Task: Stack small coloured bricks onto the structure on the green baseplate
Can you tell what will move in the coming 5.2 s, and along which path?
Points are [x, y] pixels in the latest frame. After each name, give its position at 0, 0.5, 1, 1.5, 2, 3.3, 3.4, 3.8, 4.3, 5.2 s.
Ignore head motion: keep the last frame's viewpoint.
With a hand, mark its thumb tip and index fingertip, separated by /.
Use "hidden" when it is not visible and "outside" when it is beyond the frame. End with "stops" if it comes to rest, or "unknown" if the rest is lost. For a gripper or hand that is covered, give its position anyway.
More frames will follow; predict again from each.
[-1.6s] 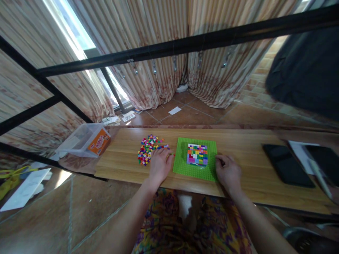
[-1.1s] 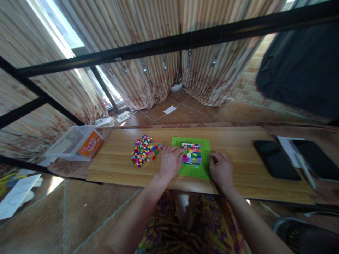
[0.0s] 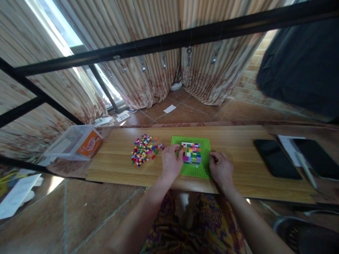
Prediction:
small orange-red brick: hidden hidden hidden hidden [141, 164] [183, 154] [184, 152] stops
left hand: [181, 151]/[181, 148] [184, 151]/[181, 146] [173, 156]/[175, 154] [136, 170]/[137, 166] [140, 168]/[142, 165] [182, 158]/[184, 158] [182, 157]/[184, 157] [182, 153]/[185, 154] [183, 154]/[184, 157] [144, 163]/[147, 159]

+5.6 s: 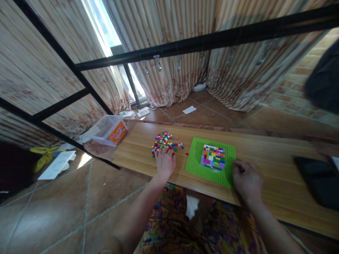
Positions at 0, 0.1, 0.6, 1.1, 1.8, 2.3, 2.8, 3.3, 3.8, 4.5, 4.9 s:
left hand: [174, 156]/[174, 154] [173, 155]/[174, 155] [195, 153]/[197, 156] [202, 152]/[204, 155] [198, 159]/[204, 155] [201, 155]/[205, 147] [201, 156]/[204, 148] [205, 153]/[203, 149] [203, 152]/[202, 150] [160, 159]/[162, 156] [187, 155]/[190, 156]

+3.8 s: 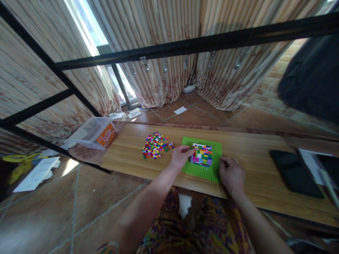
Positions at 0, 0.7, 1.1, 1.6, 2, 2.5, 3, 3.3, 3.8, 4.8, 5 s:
small red brick: [177, 153] [177, 153] [178, 155] [187, 155] [194, 155] [193, 153] [194, 151] stops
left hand: [192, 150]/[191, 148] [151, 160]/[153, 157] [177, 155]/[180, 155] [186, 156]/[189, 156] [192, 155]/[196, 156] [189, 154]/[192, 153] [193, 153]/[193, 151] [193, 153]/[193, 151] [184, 151]/[186, 150] [146, 146]/[148, 146] [148, 147]/[149, 145]

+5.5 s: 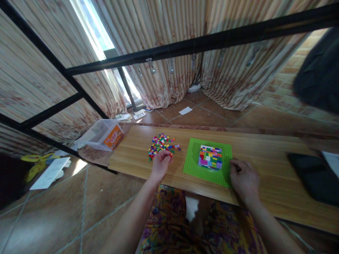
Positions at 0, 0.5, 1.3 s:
small pinkish-red brick: [171, 156] [179, 164] [177, 157]
left hand: [172, 157]/[171, 155] [179, 160]/[177, 159] [178, 159]/[179, 158]

